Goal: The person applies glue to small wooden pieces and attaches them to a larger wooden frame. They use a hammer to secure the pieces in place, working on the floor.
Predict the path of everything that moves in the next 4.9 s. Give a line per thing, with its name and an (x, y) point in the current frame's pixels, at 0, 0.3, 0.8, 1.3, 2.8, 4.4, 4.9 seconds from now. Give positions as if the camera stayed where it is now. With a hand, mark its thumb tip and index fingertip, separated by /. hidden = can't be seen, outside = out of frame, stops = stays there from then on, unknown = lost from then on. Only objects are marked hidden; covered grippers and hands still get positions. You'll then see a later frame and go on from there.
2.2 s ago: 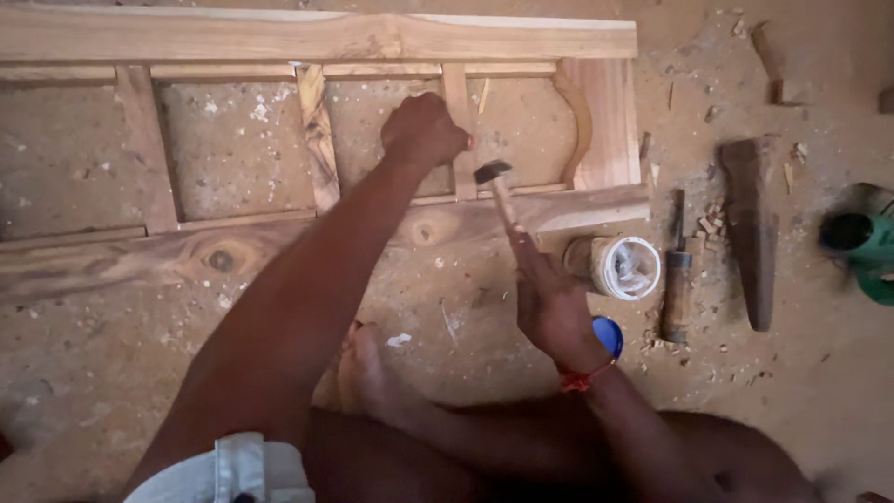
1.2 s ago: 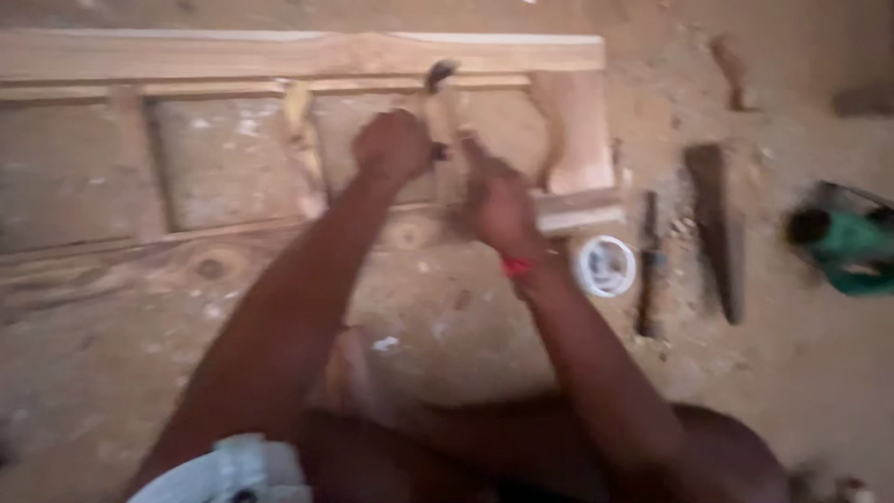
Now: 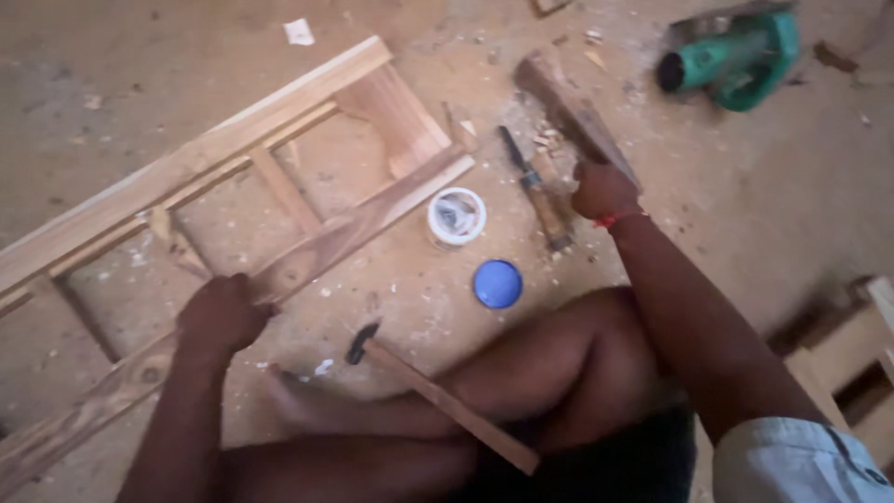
long wooden frame with crossbars: (189, 251) (183, 249) (188, 254) (153, 249) (103, 286) (15, 367) (106, 304)
flat rectangular wooden block: (547, 166) (547, 166) (555, 179) (581, 128) (557, 125) hidden hidden
left hand: (278, 309)/(247, 292) (278, 311)/(243, 273) (269, 296)/(257, 271) (233, 290)/(214, 253) (114, 264)/(59, 181) (145, 288)/(61, 219) (49, 318)/(18, 316)
right hand: (574, 192)/(576, 176) (551, 196)/(571, 167) (550, 194)/(569, 171) (585, 160)/(595, 144) (576, 154)/(583, 139) (394, 190)/(390, 114) (291, 155)/(272, 85)

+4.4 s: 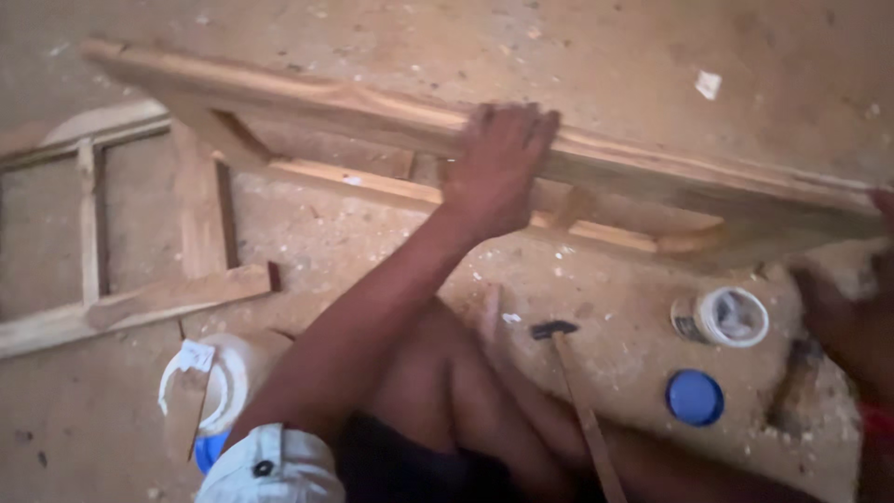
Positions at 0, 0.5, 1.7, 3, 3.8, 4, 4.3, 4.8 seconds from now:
long wooden frame with crossbars: (440, 168) (458, 167) (454, 152) (449, 160) (453, 155) stops
left hand: (530, 185)/(552, 113) (410, 145)/(394, 130) (403, 148)/(382, 134) (359, 116)/(356, 100) (358, 130)/(335, 102) (361, 129)/(341, 100) (331, 139)/(325, 126) (339, 114)/(341, 118)
right hand: (767, 273)/(841, 223) (678, 180)/(729, 129) (587, 159)/(601, 95) (584, 175)/(601, 119) (587, 160)/(605, 105) (584, 159)/(601, 101) (586, 151)/(588, 92) (585, 158)/(596, 86)

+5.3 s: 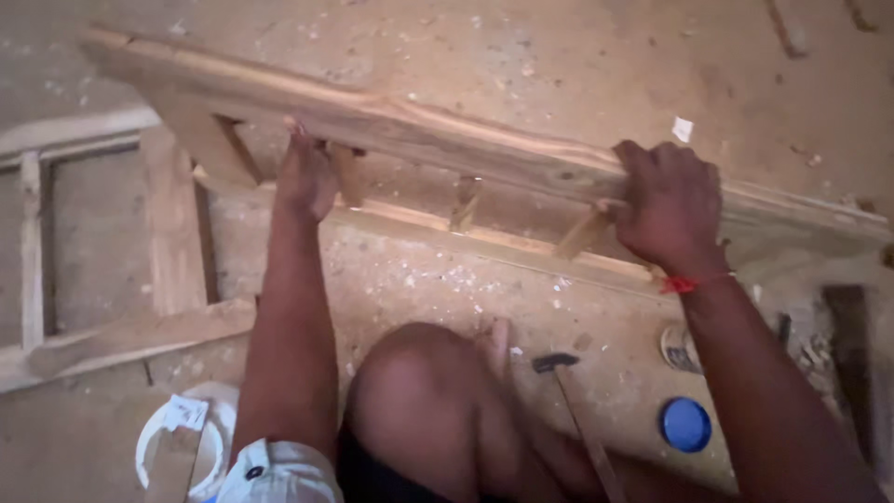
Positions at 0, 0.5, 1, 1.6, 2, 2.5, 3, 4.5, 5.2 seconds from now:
long wooden frame with crossbars: (468, 189) (471, 189) (472, 194) (469, 197) (472, 195) (531, 140) (494, 196) (498, 204) (498, 204)
left hand: (296, 126)/(339, 116) (310, 117)/(358, 133) (311, 108)/(358, 125) (299, 122)/(349, 120) (304, 139)/(304, 127) (357, 114)/(368, 103) (351, 217)/(354, 207) (597, 329)/(574, 312) (634, 344)/(620, 331)
right hand: (606, 208)/(617, 153) (607, 205)/(627, 151) (612, 207)/(633, 158) (613, 211)/(629, 161) (608, 227)/(626, 175) (660, 177)/(666, 149) (571, 291)/(580, 262) (722, 371)/(714, 370) (752, 372)/(747, 369)

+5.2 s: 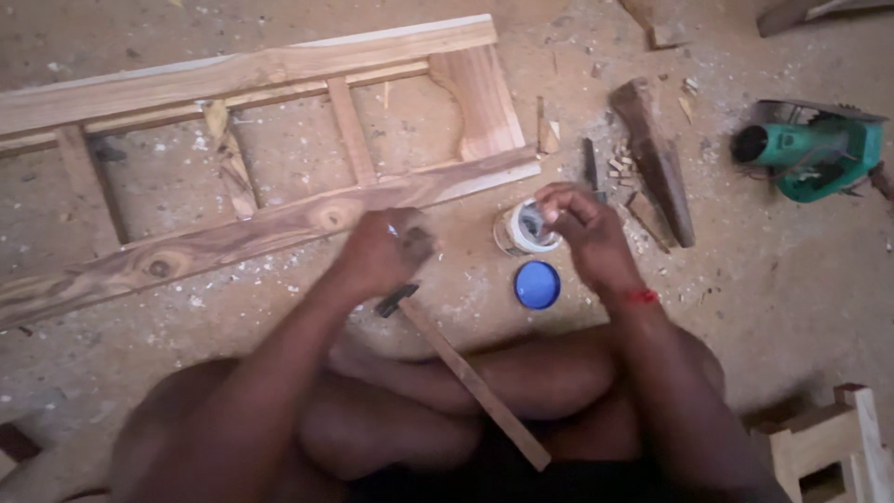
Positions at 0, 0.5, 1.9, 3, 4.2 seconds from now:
wooden-handled hammer: (464, 373) (464, 373) (460, 370) (431, 225) (424, 201)
small metal nail: hidden (473, 256) hidden (378, 180) (377, 184)
left hand: (438, 246)/(424, 237) (459, 255)/(460, 253) (356, 188)/(360, 176) (363, 182)/(374, 176) (371, 182)/(378, 179)
right hand: (548, 217)/(544, 216) (477, 258)/(476, 255) (430, 362)/(416, 322) (454, 265)/(438, 217) (447, 246)/(434, 198)

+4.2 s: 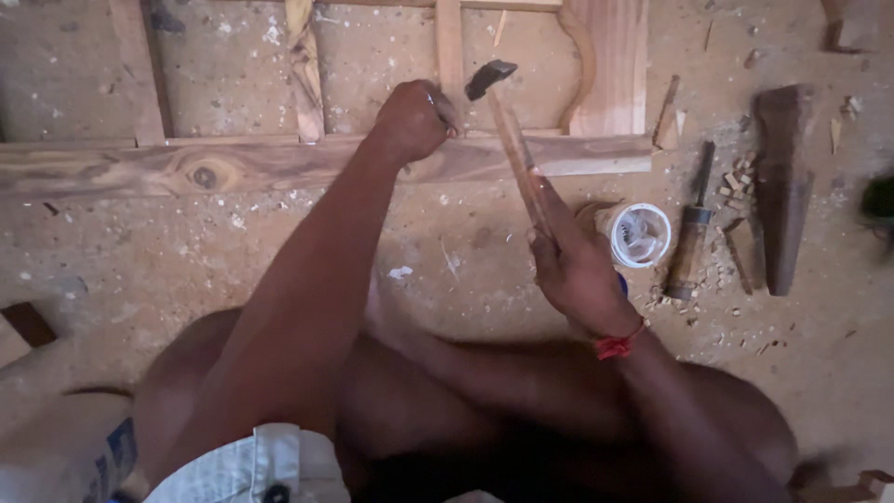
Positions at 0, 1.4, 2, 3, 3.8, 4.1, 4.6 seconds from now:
wooden-handled hammer: (531, 182) (511, 186) (535, 170) (528, 186) (511, 206) (513, 198) (484, 297)
long wooden frame with crossbars: (304, 73) (306, 64) (304, 61) (304, 61) (306, 67) (306, 66) (322, 61)
left hand: (452, 129)/(460, 128) (451, 99)/(422, 85) (450, 92)/(432, 96) (450, 94)/(430, 96) (451, 93)/(417, 68) (447, 99)/(419, 82) (415, 108)/(383, 98)
right hand: (532, 236)/(537, 178) (528, 238)/(521, 175) (534, 237)/(534, 176) (533, 245)/(541, 186) (524, 254)/(520, 200) (525, 257)/(519, 204) (492, 340)/(489, 279)

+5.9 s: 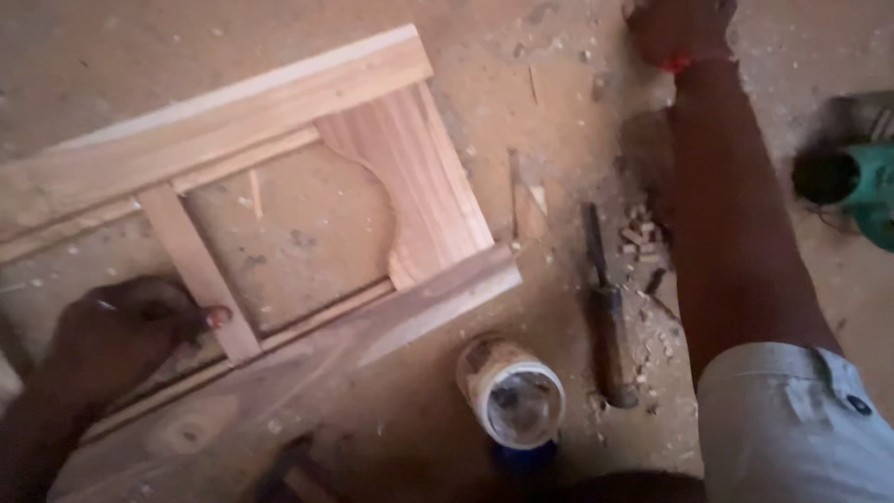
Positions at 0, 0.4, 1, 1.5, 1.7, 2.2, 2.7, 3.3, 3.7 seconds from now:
wooden-handled hammer: (307, 482) (307, 482) (307, 482) (307, 482) (307, 482) outside (373, 435) (316, 447) (345, 436)
long wooden frame with crossbars: (98, 293) outside outside (12, 356) (38, 356) (75, 326) (88, 328) stops
small square wooden block: hidden hidden (312, 383) (329, 392) (325, 402) (329, 391) (329, 391) hidden hidden
left hand: (217, 318)/(185, 335) (239, 421)/(209, 350) (195, 414)/(162, 338) (249, 413)/(217, 339) (267, 417)/(239, 344) (276, 266)/(262, 267) (289, 280)/(265, 278) (293, 287)/(263, 270) (294, 282)/(265, 270)

